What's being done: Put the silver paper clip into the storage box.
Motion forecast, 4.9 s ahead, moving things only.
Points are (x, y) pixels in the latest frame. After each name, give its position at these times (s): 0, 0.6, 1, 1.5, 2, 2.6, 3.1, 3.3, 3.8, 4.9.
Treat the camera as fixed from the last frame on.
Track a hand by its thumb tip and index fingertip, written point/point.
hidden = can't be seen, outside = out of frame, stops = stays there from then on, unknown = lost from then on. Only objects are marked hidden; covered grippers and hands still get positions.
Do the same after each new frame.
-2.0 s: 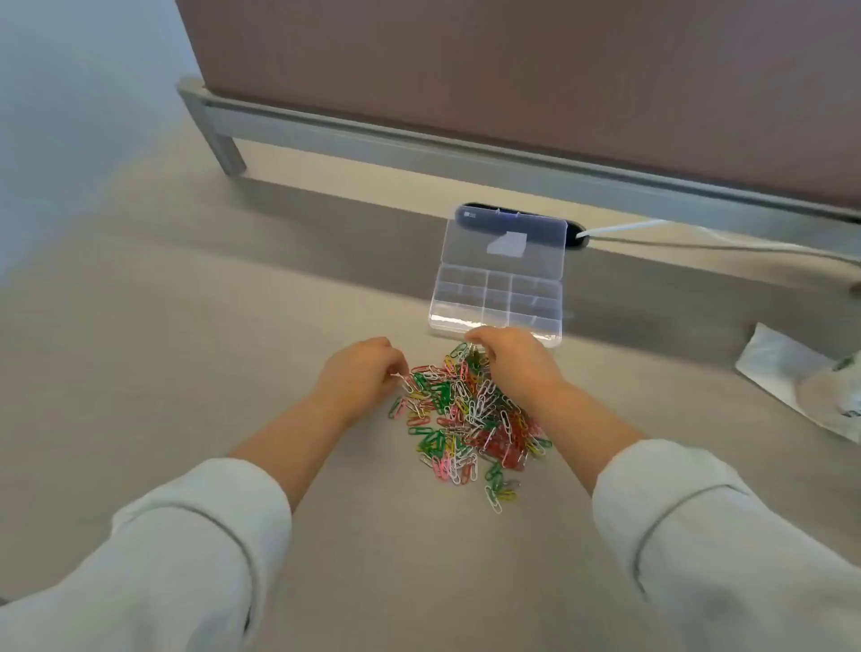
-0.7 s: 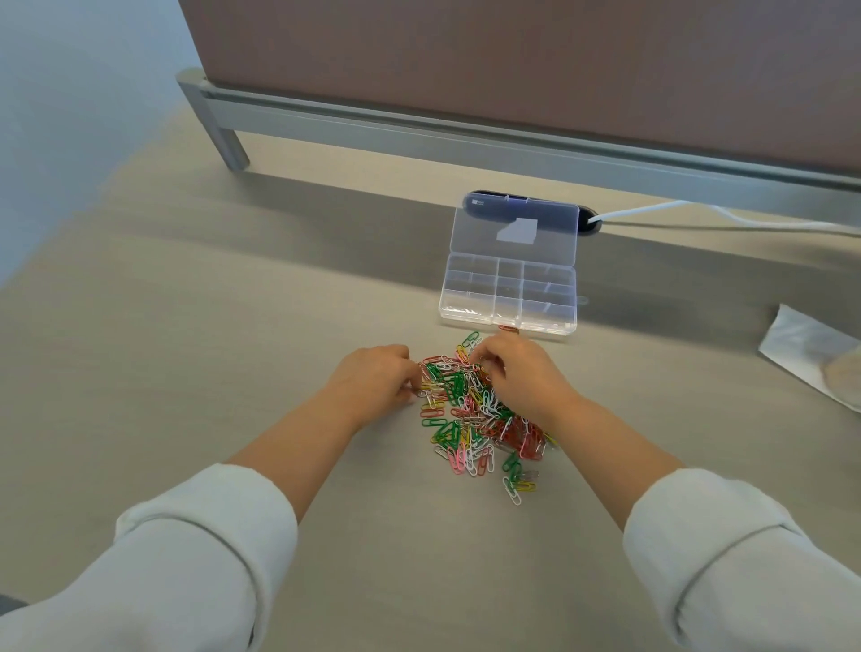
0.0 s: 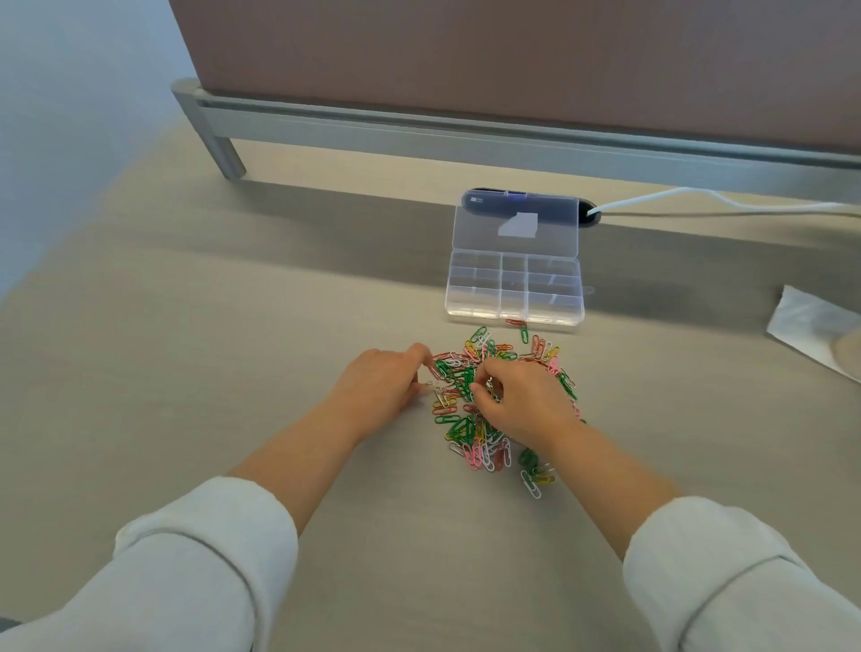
pile of colored paper clips: (484, 410) (487, 412) (487, 411) (481, 417) (490, 418) (493, 418) (491, 413) (491, 410) (491, 412) (498, 423)
bunch of silver paper clips: hidden (492, 387) (494, 411) hidden hidden hidden hidden hidden hidden (539, 416)
left hand: (420, 372)/(429, 351) (429, 377)/(425, 381) (426, 395)/(426, 395) (436, 400)/(431, 375) (443, 376)/(437, 369) (431, 367)/(453, 389) (441, 364)/(438, 369) (438, 357)/(448, 354) (451, 375)/(447, 364) (467, 391)/(466, 407)
right hand: (472, 378)/(473, 383) (475, 383)/(471, 382) (473, 416)/(465, 412) (474, 418)/(474, 415) (476, 382)/(482, 402) (470, 370)/(498, 392) (473, 370)/(481, 380) (486, 366)/(478, 370) (499, 373)/(492, 400) (511, 437)/(512, 430)

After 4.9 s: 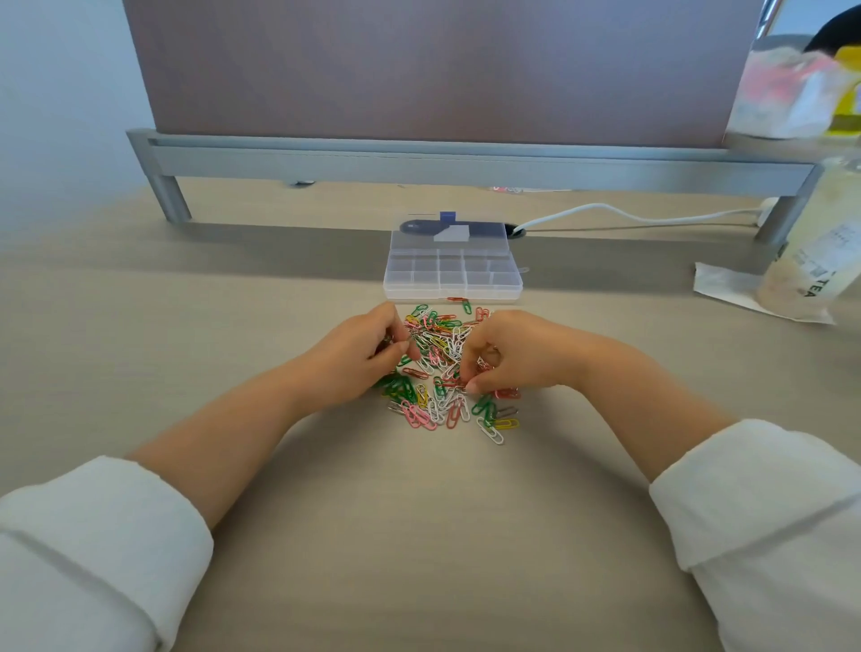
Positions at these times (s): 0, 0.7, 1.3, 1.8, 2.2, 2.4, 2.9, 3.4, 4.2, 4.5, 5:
bunch of silver paper clips: (488, 358) hidden hidden (460, 364) (469, 358) (467, 353) (478, 347) (488, 340) (509, 368) (503, 360) (493, 349)
left hand: (406, 339)/(404, 347) (397, 320)/(405, 348) (403, 410)/(406, 401) (401, 401)/(405, 392) (397, 388)/(391, 386) (394, 378)/(387, 383) (396, 344)/(382, 358) (405, 341)/(427, 362) (443, 364)/(433, 358) (434, 355)/(418, 361) (399, 320)/(420, 334)
right hand: (462, 390)/(462, 383) (446, 339)/(460, 350) (417, 354)/(424, 373) (439, 384)/(431, 383) (442, 377)/(439, 375) (442, 370)/(433, 366) (441, 375)/(434, 371) (461, 352)/(459, 349) (487, 399)/(494, 399) (479, 356)/(488, 365) (435, 323)/(468, 346)

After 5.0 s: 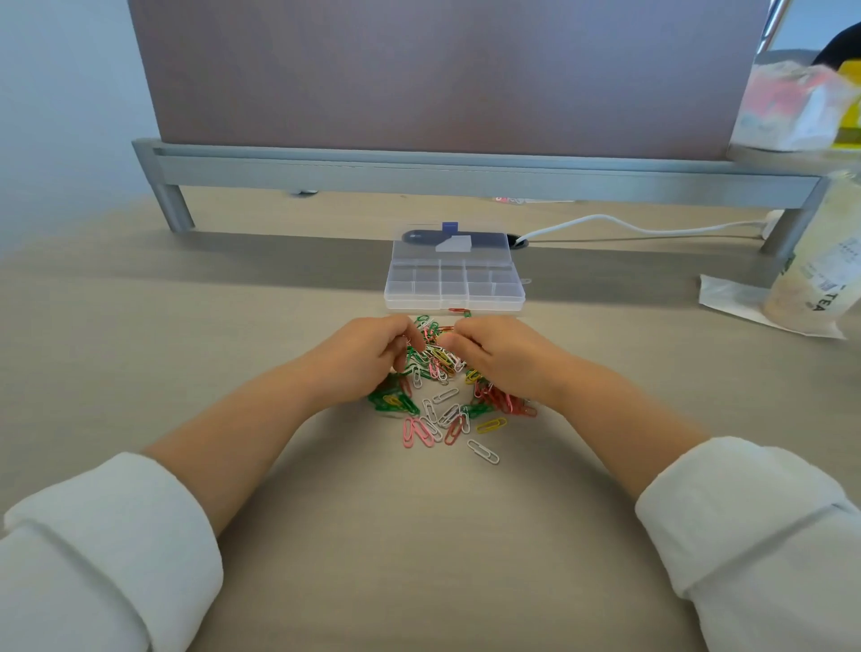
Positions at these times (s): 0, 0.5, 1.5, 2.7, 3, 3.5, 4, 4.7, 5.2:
pile of colored paper clips: (444, 384) (446, 385) (436, 383) (443, 378) (456, 379) (458, 392) (460, 385) stops
bunch of silver paper clips: (495, 362) (486, 351) (474, 362) hidden hidden hidden (535, 358) (527, 361) (528, 362)
left hand: (399, 332)/(421, 346) (433, 344)/(435, 346) (414, 346)/(426, 342) (425, 309)/(432, 313) (458, 315)/(473, 336) (506, 372)/(483, 360) (461, 369)/(470, 358) (456, 366)/(454, 361) (471, 373)/(465, 367)
right hand: (436, 335)/(470, 359) (460, 355)/(462, 353) (448, 374)/(438, 370) (483, 315)/(472, 324) (538, 329)/(535, 345) (507, 370)/(519, 369) (506, 383)/(510, 377) (504, 381)/(494, 372) (511, 378)/(518, 386)

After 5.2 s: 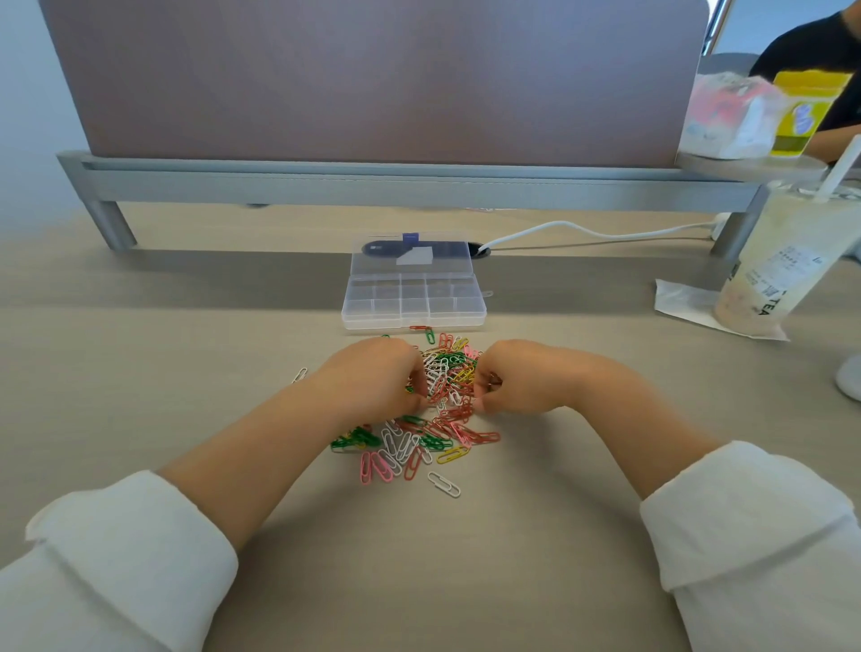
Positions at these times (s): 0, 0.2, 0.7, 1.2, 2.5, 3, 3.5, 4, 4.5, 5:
bunch of silver paper clips: (490, 382) hidden hidden hidden (477, 378) hidden hidden hidden (477, 356) (471, 368)
bunch of silver paper clips: hidden hidden hidden hidden (415, 391) hidden hidden hidden (397, 362) (413, 363)
left hand: (431, 396)/(426, 389) (426, 401)/(413, 406) (420, 351)/(407, 373) (396, 352)/(420, 372) (448, 416)/(448, 403) (428, 390)/(421, 392) (421, 339)/(403, 367) (405, 349)/(413, 353) (421, 364)/(424, 356) (432, 356)/(448, 338)
right hand: (472, 400)/(481, 407) (468, 387)/(487, 395) (469, 364)/(445, 371) (464, 355)/(466, 372) (461, 395)/(457, 397) (448, 384)/(452, 380) (438, 409)/(442, 397) (447, 387)/(449, 383) (448, 381)/(461, 374) (439, 397)/(452, 387)

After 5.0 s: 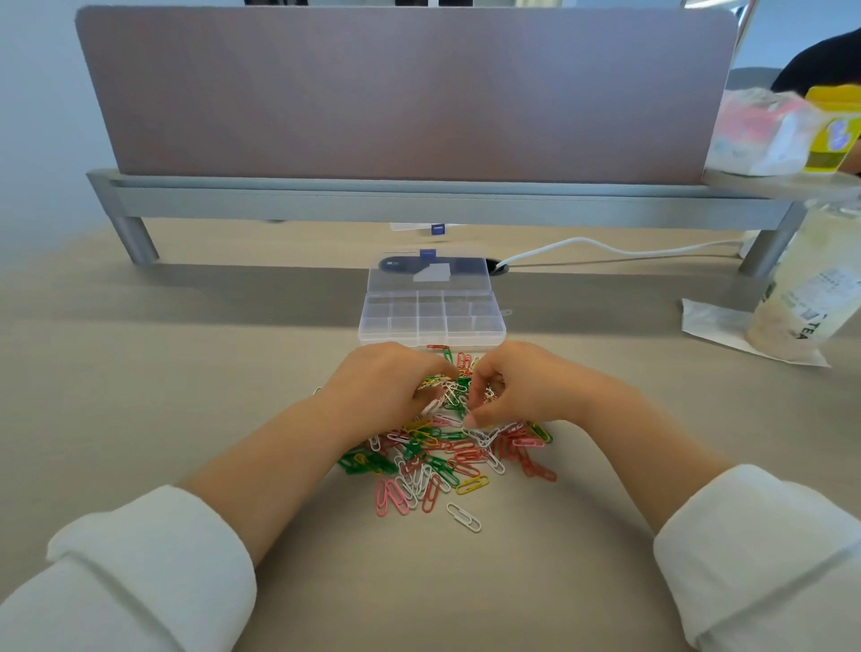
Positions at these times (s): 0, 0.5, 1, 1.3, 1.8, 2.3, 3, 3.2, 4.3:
left hand: (450, 378)/(467, 359) (438, 390)/(453, 375) (444, 391)/(445, 385) (435, 401)/(435, 398) (427, 361)/(419, 374) (400, 344)/(423, 355) (406, 342)/(389, 379) (400, 365)/(388, 373) (395, 358)/(388, 376)
right hand: (458, 421)/(472, 411) (467, 411)/(472, 406) (467, 418)/(469, 413) (473, 418)/(480, 422) (471, 376)/(445, 381) (428, 388)/(434, 384) (439, 401)/(435, 392) (441, 402)/(441, 393) (449, 360)/(428, 378)

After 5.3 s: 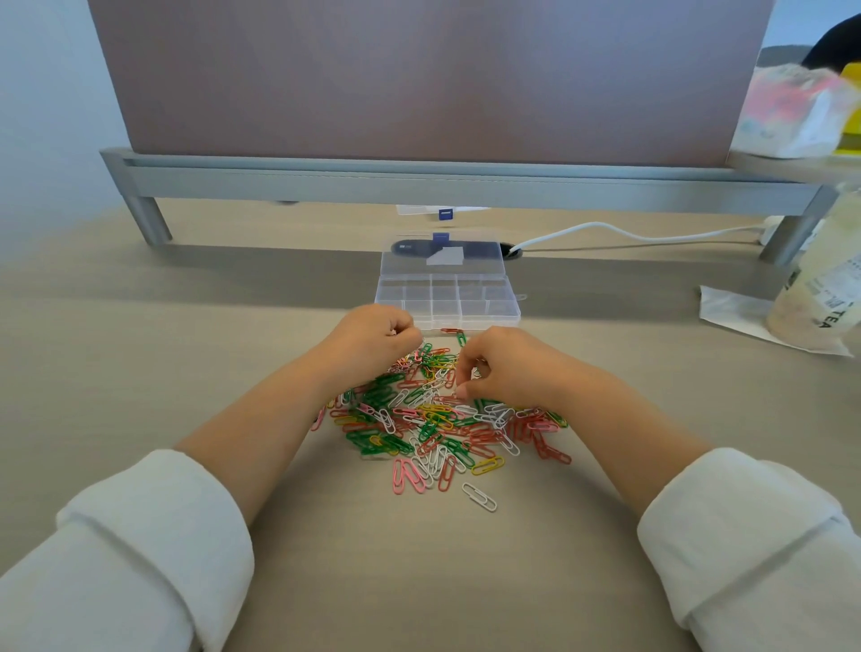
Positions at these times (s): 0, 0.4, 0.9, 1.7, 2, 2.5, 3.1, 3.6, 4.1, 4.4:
bunch of silver paper clips: (479, 370) (480, 370) (474, 371) hidden hidden (436, 355) hidden hidden (436, 340) (440, 335)
bunch of silver paper clips: hidden hidden (416, 347) hidden hidden hidden hidden hidden hidden (339, 350)
left hand: (418, 327)/(401, 354) (416, 334)/(396, 356) (438, 347)/(434, 353) (402, 317)/(421, 312) (369, 310)/(387, 331) (371, 342)/(379, 344) (364, 389)/(353, 387) (383, 366)/(379, 362) (367, 334)/(356, 354) (373, 356)/(360, 365)
right hand: (449, 388)/(453, 383) (457, 390)/(455, 387) (460, 383)/(449, 382) (456, 332)/(448, 351) (407, 321)/(454, 346) (405, 366)/(405, 362) (414, 345)/(412, 355) (411, 348)/(420, 368) (408, 345)/(419, 356) (393, 359)/(430, 351)

